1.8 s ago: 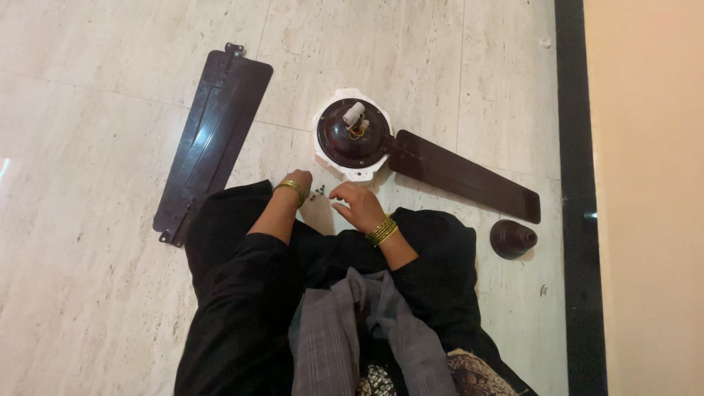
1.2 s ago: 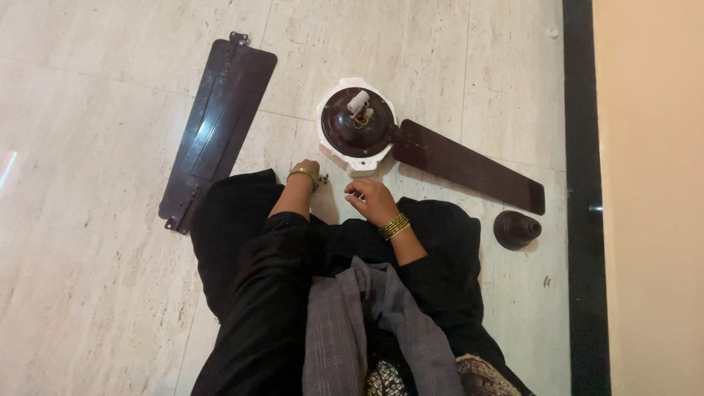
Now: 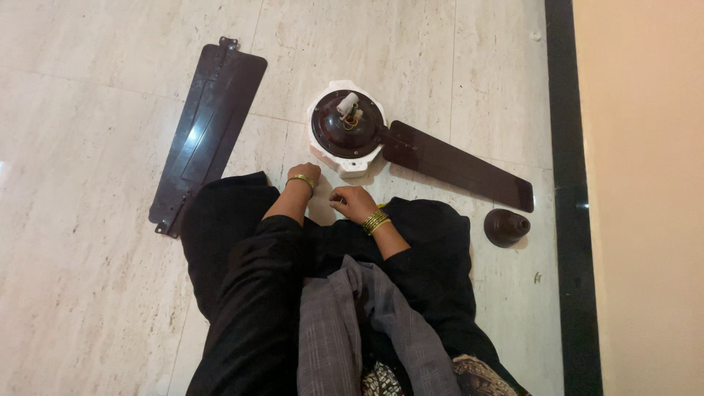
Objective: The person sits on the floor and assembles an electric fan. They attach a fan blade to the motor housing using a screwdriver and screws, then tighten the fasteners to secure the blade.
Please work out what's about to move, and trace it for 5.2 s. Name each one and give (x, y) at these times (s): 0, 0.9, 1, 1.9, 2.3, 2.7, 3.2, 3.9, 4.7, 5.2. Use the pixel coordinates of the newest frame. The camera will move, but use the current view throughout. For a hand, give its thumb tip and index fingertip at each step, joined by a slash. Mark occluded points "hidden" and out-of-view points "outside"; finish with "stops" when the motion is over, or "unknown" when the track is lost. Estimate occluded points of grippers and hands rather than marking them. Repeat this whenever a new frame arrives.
dark brown fan blade: (458, 166) (457, 168) (456, 170) (442, 143) (413, 112) (396, 113) (292, 83) (122, 154) (184, 149) (184, 162)
left hand: (310, 179)/(311, 177) (317, 181)/(310, 173) (315, 183)/(307, 174) (327, 155)/(317, 148) (336, 150)/(338, 131) (347, 174)/(349, 154) (231, 169)/(238, 145) (94, 271)/(99, 249) (155, 240)/(141, 237) (136, 250)/(120, 248)
right hand: (332, 205)/(333, 200) (420, 162)/(408, 171) (425, 165)/(409, 169) (416, 144)/(412, 143) (390, 147)/(391, 135) (384, 153)/(381, 140) (357, 161)/(351, 153) (347, 172)/(347, 168) (342, 172)/(342, 169) (357, 158)/(355, 155)

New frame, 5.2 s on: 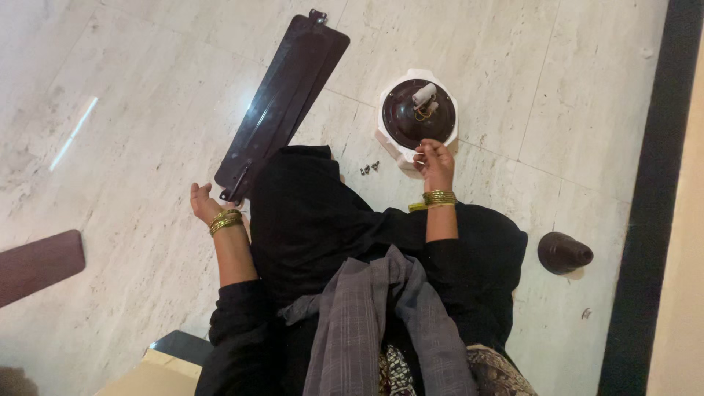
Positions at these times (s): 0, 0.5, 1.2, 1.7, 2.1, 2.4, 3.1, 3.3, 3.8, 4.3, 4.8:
yellow-handled screwdriver: (417, 207) (417, 207) (417, 207) (417, 207) (417, 207) (417, 207) (401, 217) (399, 224) (390, 197) (405, 161) (402, 152)
left hand: (206, 189)/(194, 184) (201, 165)/(189, 152) (195, 157)/(186, 143) (197, 163)/(193, 150) (203, 163)/(201, 152) (212, 160)/(213, 148) (329, 231)/(329, 211) (373, 241)/(373, 225) (367, 234)/(362, 225) (370, 191)/(374, 169) (370, 192)/(373, 171)
right hand: (426, 145)/(424, 142) (403, 291)/(405, 273) (344, 275)/(348, 259) (341, 275)/(346, 261) (340, 274)/(347, 261) (339, 272)/(345, 259) (421, 222)/(421, 221) (415, 223)/(415, 224) (389, 203)/(389, 196) (408, 161)/(413, 151) (406, 153)/(410, 143)

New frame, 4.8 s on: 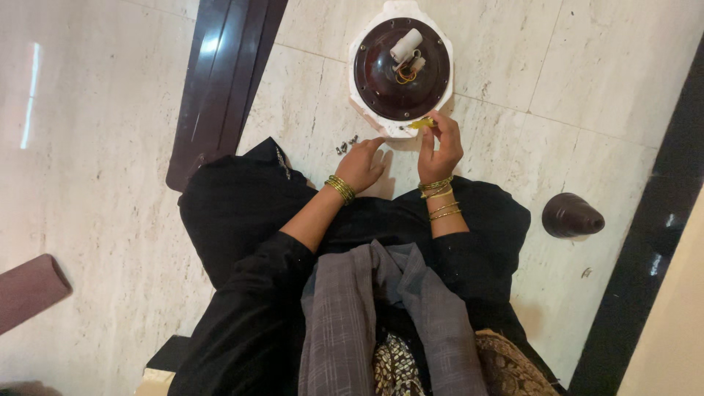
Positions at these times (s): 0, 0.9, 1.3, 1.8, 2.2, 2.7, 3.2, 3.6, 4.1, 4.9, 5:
right hand: (428, 125)/(433, 113) (421, 128)/(428, 116) (423, 127)/(431, 116) (423, 130)/(432, 119) (420, 131)/(429, 120) (420, 132)/(429, 121) (420, 131)/(428, 120) (418, 131)/(427, 120) (414, 131)/(423, 120) (431, 119)/(437, 123) (435, 119)/(437, 122)

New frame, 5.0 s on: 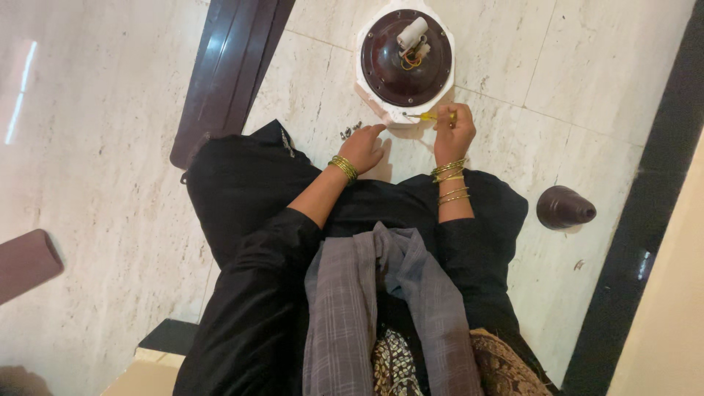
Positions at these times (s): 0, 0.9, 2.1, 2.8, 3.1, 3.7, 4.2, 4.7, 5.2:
yellow-handled screwdriver: (430, 116) (418, 115) (409, 116) (440, 111) (437, 113) (424, 129) stops
right hand: (440, 106)/(442, 110) (417, 118)/(416, 115) (403, 119)/(407, 113) (457, 102)/(471, 101) (445, 105)/(452, 106) (422, 129)/(425, 130) (425, 127)/(432, 125) (418, 129)/(426, 125) (426, 132)/(427, 119)

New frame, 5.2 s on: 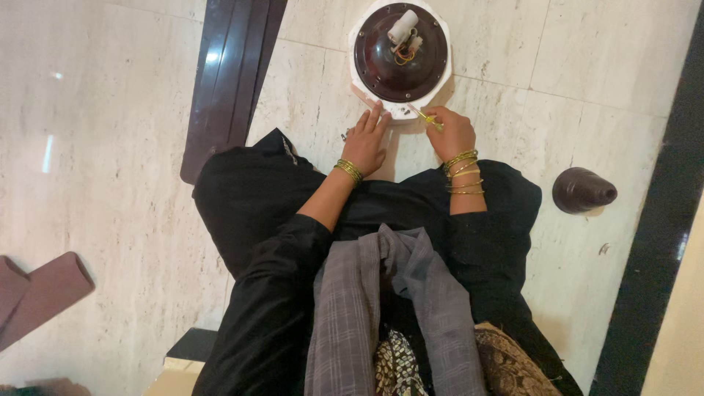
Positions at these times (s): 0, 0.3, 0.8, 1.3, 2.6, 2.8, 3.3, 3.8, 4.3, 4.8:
yellow-handled screwdriver: (429, 119) (431, 114) (437, 123) (436, 117) (417, 119) (424, 118) (425, 113) (424, 108) (430, 114) (416, 125)
left hand: (380, 151)/(388, 113) (381, 151)/(389, 113) (381, 149)/(390, 112) (380, 148)/(388, 111) (382, 147)/(389, 109) (382, 145)/(388, 108) (381, 145)/(387, 107) (377, 139)/(394, 111) (378, 136)/(394, 109) (391, 130)/(391, 127)
right hand: (429, 124)/(428, 111) (433, 119)/(432, 108) (433, 122)/(435, 118) (434, 119)/(437, 115) (414, 120)/(416, 116) (418, 118)/(421, 114) (428, 115)/(429, 113) (425, 117)/(426, 104) (431, 120)/(433, 110) (418, 116)/(419, 123)

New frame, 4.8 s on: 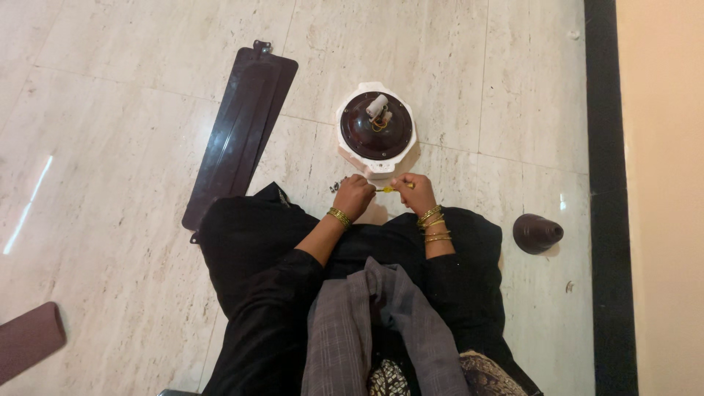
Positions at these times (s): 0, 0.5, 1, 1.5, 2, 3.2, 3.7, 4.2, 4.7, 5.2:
yellow-handled screwdriver: (392, 188) (400, 182) (393, 189) (396, 188) (390, 179) (373, 190) (356, 174) stops
left hand: (373, 195)/(372, 193) (371, 194)/(370, 194) (372, 199)/(368, 197) (374, 206)/(368, 204) (372, 203)/(368, 201) (377, 197)/(385, 179) (354, 165)/(356, 165) stops
right hand: (393, 180)/(394, 187) (409, 172)/(410, 179) (400, 177)/(401, 183) (387, 188)/(385, 188) (378, 185)/(381, 179) (373, 196)/(375, 190) (419, 193)/(429, 179) (415, 192)/(417, 189) stops

